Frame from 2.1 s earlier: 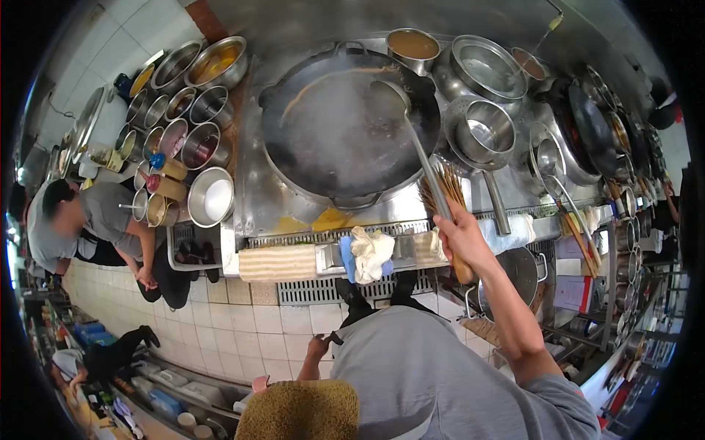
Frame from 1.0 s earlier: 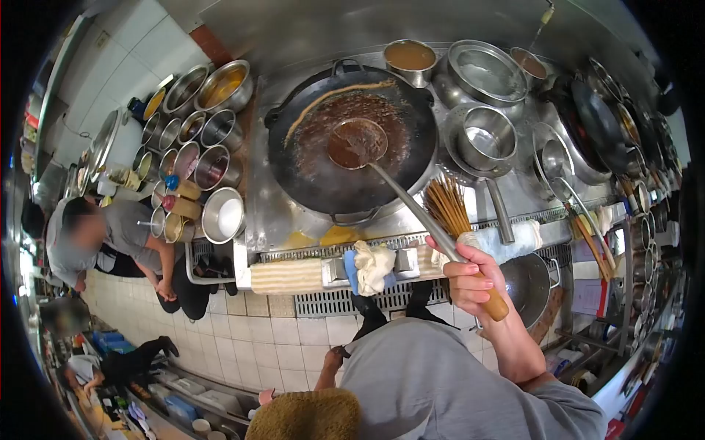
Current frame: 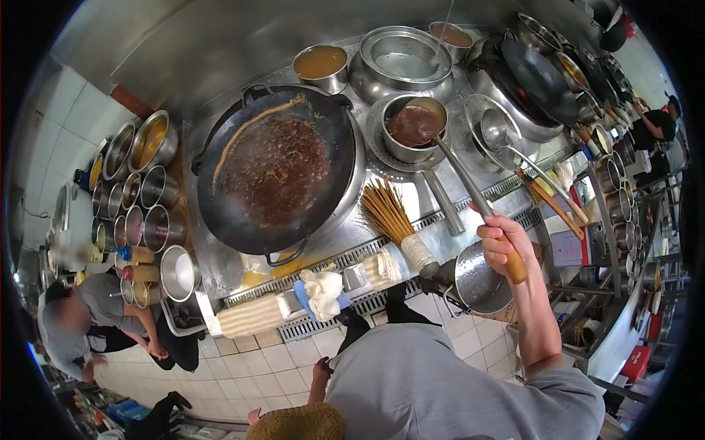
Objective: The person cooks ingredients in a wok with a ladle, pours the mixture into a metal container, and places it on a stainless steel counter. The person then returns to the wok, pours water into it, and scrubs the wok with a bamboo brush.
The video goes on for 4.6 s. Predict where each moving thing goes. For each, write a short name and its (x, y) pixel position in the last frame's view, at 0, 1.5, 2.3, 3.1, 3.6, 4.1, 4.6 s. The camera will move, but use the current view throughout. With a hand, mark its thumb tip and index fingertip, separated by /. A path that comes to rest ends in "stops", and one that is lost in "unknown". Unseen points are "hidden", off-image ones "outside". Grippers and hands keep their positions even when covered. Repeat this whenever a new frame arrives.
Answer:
long steel ladle with wooden grip: (459, 172) (290, 230) (398, 185) (428, 160) (317, 218) (303, 245) (441, 185)
left hand: (332, 364)/(328, 356) (337, 379)/(340, 375) (326, 368)/(325, 364) (329, 369)/(328, 361) (331, 373)/(331, 370) (311, 367)/(308, 360) (335, 307)/(311, 280)
right hand: (491, 217)/(476, 206) (335, 255)/(319, 252) (461, 250)/(427, 236) (452, 251)/(458, 215) (352, 270)/(342, 245) (371, 281)/(342, 277) (481, 245)/(459, 227)

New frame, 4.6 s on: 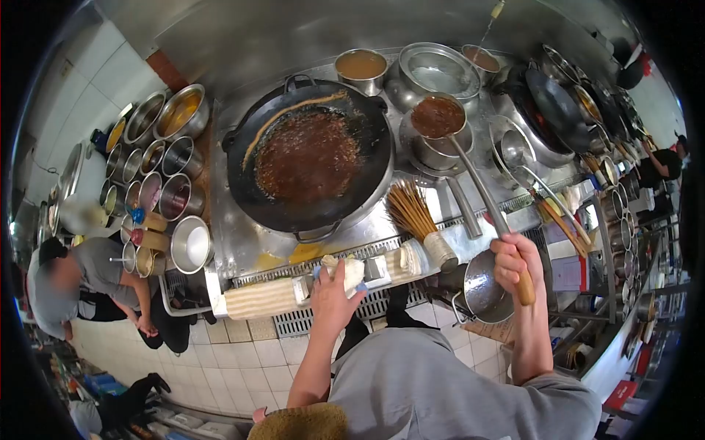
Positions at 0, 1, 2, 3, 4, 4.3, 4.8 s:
long steel ladle with wooden grip: (477, 179) (341, 155) (328, 162) (332, 207) (488, 178) (494, 183) (487, 190)
crumpled white cloth: (344, 272) (323, 323) (313, 313) (310, 317) (293, 254) (307, 246) (309, 250)
left hand: (357, 292)/(338, 261) (319, 323)/(320, 310) (303, 311)/(313, 296) (298, 315)/(308, 300) (271, 240)/(293, 240) (290, 224)/(309, 231) (309, 239)/(311, 236)
right hand: (507, 234)/(488, 219) (359, 193)/(355, 176) (359, 199)/(353, 170) (391, 233)/(374, 229) (504, 230)/(497, 214) (502, 239)/(501, 214) (488, 261)/(493, 231)

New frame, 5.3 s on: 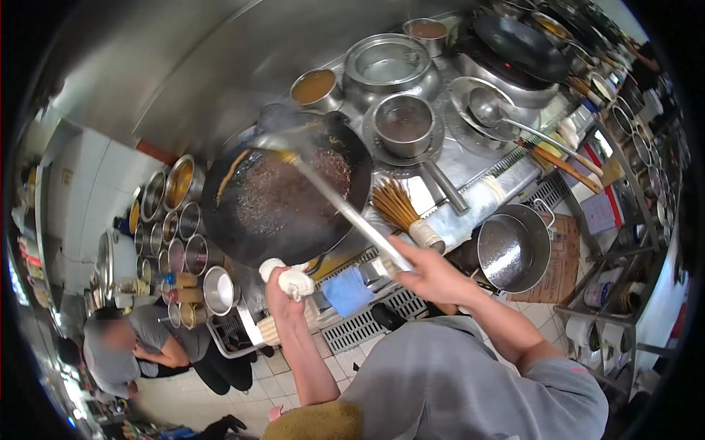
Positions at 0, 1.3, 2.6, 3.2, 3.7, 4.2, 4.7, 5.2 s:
long steel ladle with wooden grip: (339, 202) (331, 138) (384, 139) (375, 100) (397, 82) (385, 98) (448, 150) (460, 124)
large black two-handled wok: (286, 189) (290, 113) (293, 93) (299, 102) (304, 102) (309, 102) (305, 106) (302, 107)
crumpled white cloth: (289, 278) (291, 186) (285, 161) (295, 173) (298, 176) (306, 168) (294, 171) (296, 172)
left hand: (284, 267)/(282, 265) (287, 169)/(287, 170) (284, 144)/(286, 146) (295, 159)/(289, 155) (299, 161)/(292, 158) (304, 154)/(299, 151) (292, 157)/(291, 157) (295, 159)/(286, 155)
right hand: (401, 273)/(392, 236) (381, 209)/(367, 166) (452, 197)/(434, 165) (420, 161)/(412, 127) (445, 147)/(435, 114) (436, 166)/(428, 129) (504, 201)/(491, 174) (514, 179)/(503, 150)

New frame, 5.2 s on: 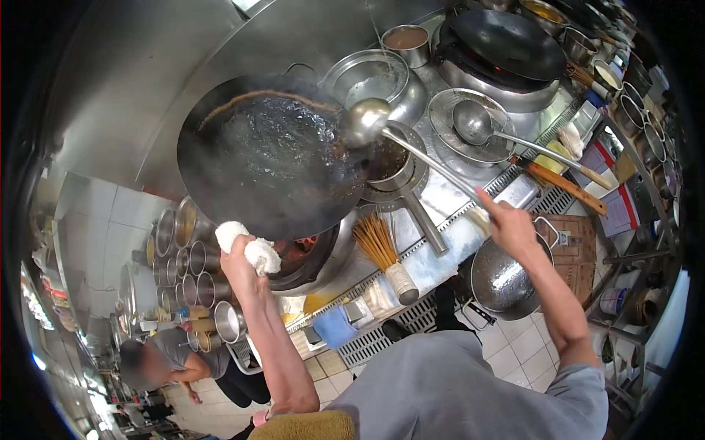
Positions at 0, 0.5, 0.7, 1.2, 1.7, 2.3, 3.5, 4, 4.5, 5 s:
long steel ladle with wooden grip: (427, 162) (419, 179) (443, 175) (358, 165) (445, 173) (412, 172) (337, 113) (305, 153) (307, 227) (358, 113)
large black two-handled wok: (272, 157) (270, 154) (271, 155) (276, 152) (271, 162) (277, 198) (282, 227) (284, 224) stops
crumpled white cloth: (251, 247) (247, 250) (252, 246) (250, 249) (248, 254) (253, 290) (298, 306) (297, 302) (296, 302) (319, 324)
left hand: (248, 236)/(242, 231) (243, 238)/(238, 234) (248, 234)/(242, 231) (245, 238)/(241, 235) (241, 240)/(238, 240) (248, 279)/(246, 280) (285, 302)/(287, 296) (285, 297)/(288, 289) (281, 298)/(285, 295) (323, 334)/(308, 323)
right hand: (494, 218)/(478, 188) (478, 232)/(462, 204) (509, 231)/(492, 201) (424, 226)/(409, 193) (515, 230)/(497, 201) (486, 250)/(474, 212) (339, 136)/(342, 133) (340, 158)/(317, 164) (366, 267)/(360, 238) (372, 141)/(372, 137)

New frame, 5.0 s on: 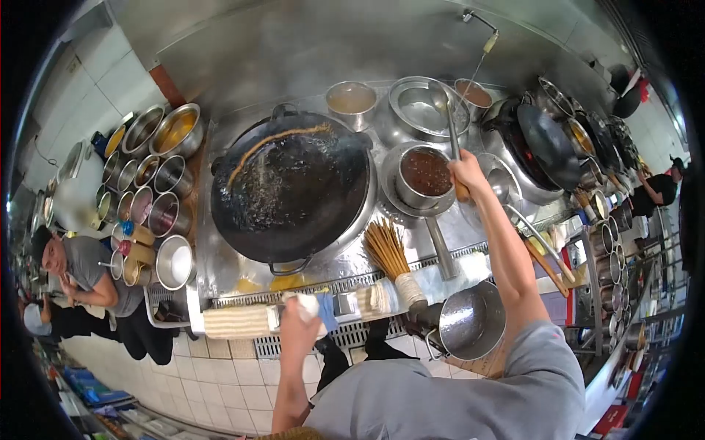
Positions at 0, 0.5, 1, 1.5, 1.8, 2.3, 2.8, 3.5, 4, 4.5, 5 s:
long steel ladle with wooden grip: (453, 134) (424, 151) (373, 232) (347, 255) stops
round steel container: (425, 176) (425, 176) (425, 176) (425, 176) (425, 176) (425, 173) (425, 174) (526, 249) (558, 378) (572, 405) (593, 396)
left hand: (315, 319)/(299, 301) (322, 322)/(310, 299) (320, 336)/(307, 320) (371, 272)/(368, 273) (425, 174)/(422, 171) (424, 143)/(422, 142) (421, 144)/(417, 145) (522, 205)/(519, 206) (565, 347)/(564, 349) (583, 384)/(582, 384) (604, 378)/(603, 378)
right hand: (451, 162)/(450, 159) (458, 182)/(435, 171) (413, 282)/(401, 256) (389, 271)/(386, 248) (435, 211)/(433, 212) (434, 197)/(434, 201) (434, 195)/(439, 199) (538, 281)/(537, 286) (560, 399)/(558, 402) (569, 423)/(567, 424) (590, 414)/(588, 414)

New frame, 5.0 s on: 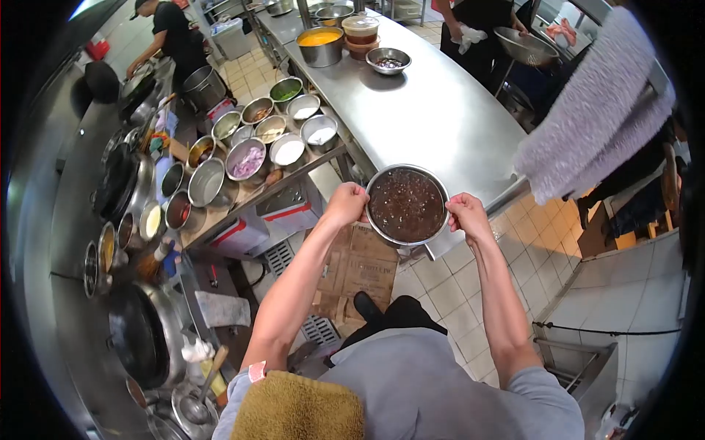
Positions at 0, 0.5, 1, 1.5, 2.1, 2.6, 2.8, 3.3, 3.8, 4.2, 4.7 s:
round steel container: (407, 206) (401, 147) (383, 111) (371, 86) (345, 63) (343, 61) (343, 61) (345, 63) (312, 76) hidden hidden
left hand: (368, 195)/(367, 199) (369, 133)/(368, 139) (347, 99)/(347, 99) (271, 158)/(273, 156) (258, 271)/(251, 271) (288, 330)/(285, 333) (298, 331)/(296, 335) (358, 360)/(357, 365) (408, 364)/(409, 368) (440, 392)/(441, 390) (484, 370)/(486, 367)
right hand: (447, 204)/(448, 206) (433, 149)/(436, 152) (412, 117)/(413, 119) (393, 88)/(395, 90) (360, 67)/(362, 68) (357, 64)/(356, 65) (358, 64)/(357, 66) (358, 69)/(353, 68) (253, 101)/(252, 108) (238, 381)/(243, 380) outside

